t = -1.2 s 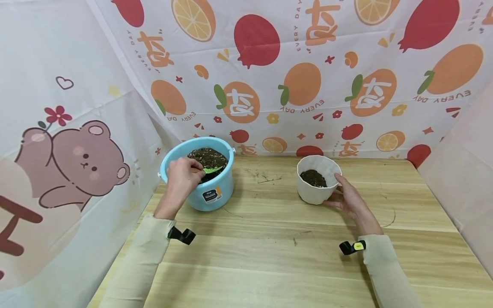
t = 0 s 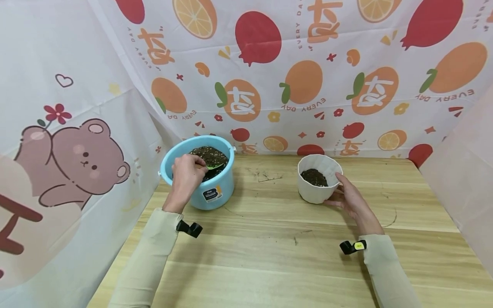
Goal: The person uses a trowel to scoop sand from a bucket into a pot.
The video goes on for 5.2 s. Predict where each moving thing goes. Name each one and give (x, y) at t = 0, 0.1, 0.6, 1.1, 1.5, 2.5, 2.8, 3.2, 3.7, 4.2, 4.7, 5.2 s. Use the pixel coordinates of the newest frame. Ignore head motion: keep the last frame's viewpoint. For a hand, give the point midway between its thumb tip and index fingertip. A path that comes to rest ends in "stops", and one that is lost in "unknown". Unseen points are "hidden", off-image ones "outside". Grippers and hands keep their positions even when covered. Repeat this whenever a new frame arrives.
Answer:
green leaf-shaped trowel: (213, 168) (213, 168) (213, 167) (209, 164) (208, 164) (203, 162) (203, 161) (203, 159) (205, 158) (213, 155) (230, 154) (246, 155)
left hand: (193, 165) (193, 166) (193, 165) (189, 163) (188, 162) (183, 164) (182, 164) (184, 164) (187, 164) (195, 161) (214, 162) (230, 164)

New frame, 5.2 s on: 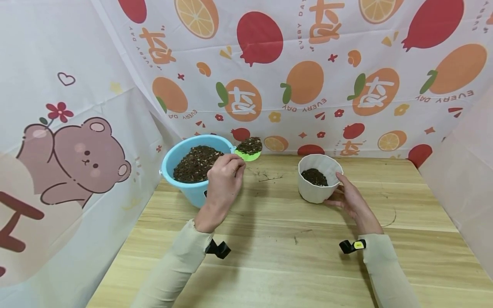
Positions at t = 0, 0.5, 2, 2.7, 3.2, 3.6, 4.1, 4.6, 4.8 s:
green leaf-shaped trowel: (247, 155) (262, 157) (292, 164) (303, 167) (310, 169) (315, 173) (319, 175) stops
left hand: (231, 163) (245, 165) (275, 171) (286, 173) (292, 174) (297, 176) (299, 177) stops

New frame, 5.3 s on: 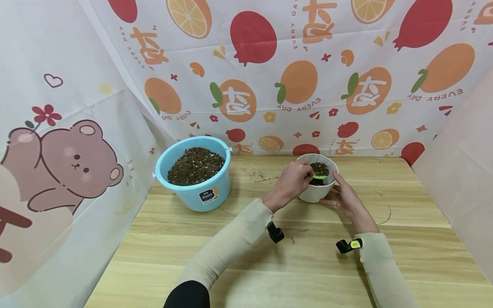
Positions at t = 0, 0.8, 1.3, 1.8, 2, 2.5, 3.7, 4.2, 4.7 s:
green leaf-shaped trowel: (318, 177) (320, 178) (321, 179) (321, 179) (320, 178) (318, 176) (316, 172) (315, 170) (308, 164)
left hand: (301, 177) (301, 177) (303, 178) (304, 177) (303, 177) (301, 173) (296, 177) (296, 179) (290, 175)

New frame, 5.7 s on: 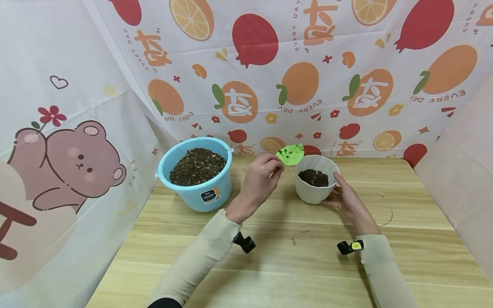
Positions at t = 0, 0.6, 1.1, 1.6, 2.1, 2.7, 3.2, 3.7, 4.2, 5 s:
green leaf-shaped trowel: (290, 155) (270, 152) (243, 148) (216, 146) (196, 148) (184, 154) (185, 160) (188, 166) stops
left hand: (270, 168) (251, 166) (225, 160) (197, 161) (176, 162) (162, 167) (163, 172) (166, 173) stops

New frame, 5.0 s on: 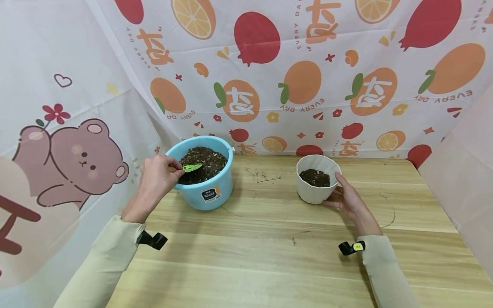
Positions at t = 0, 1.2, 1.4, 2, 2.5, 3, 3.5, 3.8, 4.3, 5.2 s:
green leaf-shaped trowel: (191, 168) (196, 164) (197, 163) (198, 162) (195, 161) (195, 160) (197, 158) (202, 155) (215, 154) (243, 154)
left hand: (168, 170) (176, 165) (177, 163) (177, 164) (174, 165) (174, 167) (179, 166) (184, 164) (198, 163) (225, 163)

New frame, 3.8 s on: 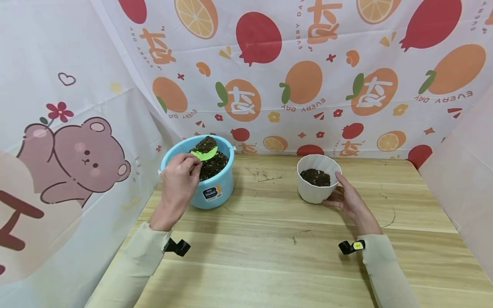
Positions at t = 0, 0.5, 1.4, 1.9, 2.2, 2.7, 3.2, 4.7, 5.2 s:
green leaf-shaped trowel: (204, 154) (217, 153) (245, 153) (264, 156) (274, 158) (292, 162) (302, 164) (318, 175) (321, 177)
left hand: (186, 162) (200, 162) (227, 162) (246, 166) (256, 167) (274, 171) (283, 172) (298, 176) (301, 176)

